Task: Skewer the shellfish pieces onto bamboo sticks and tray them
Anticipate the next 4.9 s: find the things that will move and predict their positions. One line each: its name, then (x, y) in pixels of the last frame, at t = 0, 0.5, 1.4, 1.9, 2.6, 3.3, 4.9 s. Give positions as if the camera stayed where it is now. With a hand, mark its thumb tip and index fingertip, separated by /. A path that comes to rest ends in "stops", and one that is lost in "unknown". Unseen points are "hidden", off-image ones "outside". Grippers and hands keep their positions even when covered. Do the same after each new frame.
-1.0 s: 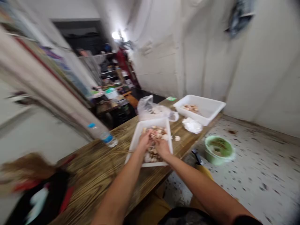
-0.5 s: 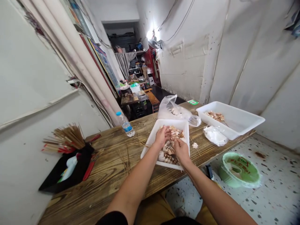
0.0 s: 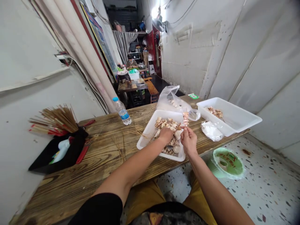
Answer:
bamboo skewer with shellfish pieces: (186, 124) (178, 129) (170, 136) stops
left hand: (172, 137)/(171, 137) (170, 121)/(169, 122) (164, 120)/(163, 118) (166, 121)/(165, 119) (164, 120)/(164, 120) (164, 120)/(165, 120) (166, 117)/(167, 117)
right hand: (184, 127)/(181, 128) (178, 131)/(175, 133) (168, 137)/(166, 140) stops

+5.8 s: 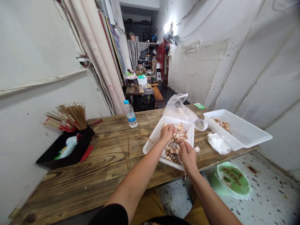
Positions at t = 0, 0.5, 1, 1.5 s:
bamboo skewer with shellfish pieces: hidden hidden (188, 132) (182, 139)
left hand: (173, 125)/(176, 126) (180, 144)/(178, 145) (180, 135)/(181, 131) (176, 124)/(178, 126)

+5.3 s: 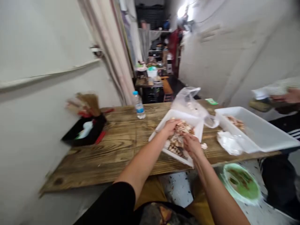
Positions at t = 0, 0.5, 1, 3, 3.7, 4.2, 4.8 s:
right hand: (180, 131)/(178, 134) (182, 132)/(180, 133) (183, 131)/(182, 134) (182, 131)/(181, 134) (186, 130)/(184, 133) (188, 135)/(184, 137) (191, 137)/(188, 138)

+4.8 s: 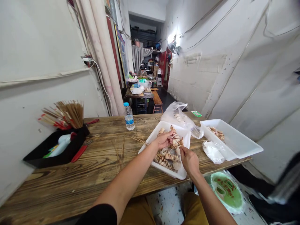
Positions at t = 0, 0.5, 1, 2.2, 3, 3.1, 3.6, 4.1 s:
right hand: (181, 149)/(179, 150) (178, 146)/(175, 147) (177, 147)/(175, 148) (175, 148)/(171, 149) (175, 149)/(170, 153) (176, 149)/(170, 152) (177, 148)/(171, 149) (175, 149)/(170, 152)

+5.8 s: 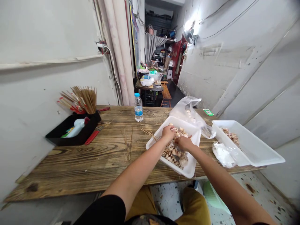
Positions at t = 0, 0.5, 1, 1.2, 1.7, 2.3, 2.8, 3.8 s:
left hand: (176, 131)/(176, 128) (174, 129)/(176, 127) (172, 126)/(174, 123) (173, 128)/(175, 125) (180, 126)/(182, 128) (179, 123)/(178, 125) (181, 127)/(180, 129) (175, 120)/(176, 124)

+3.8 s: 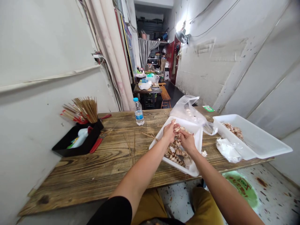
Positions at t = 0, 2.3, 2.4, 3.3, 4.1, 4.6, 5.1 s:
bamboo skewer with shellfish pieces: (178, 130) hidden (187, 129) (182, 139) stops
left hand: (176, 120)/(177, 124) (186, 142)/(185, 141) (181, 127)/(181, 128) (176, 123)/(176, 124) stops

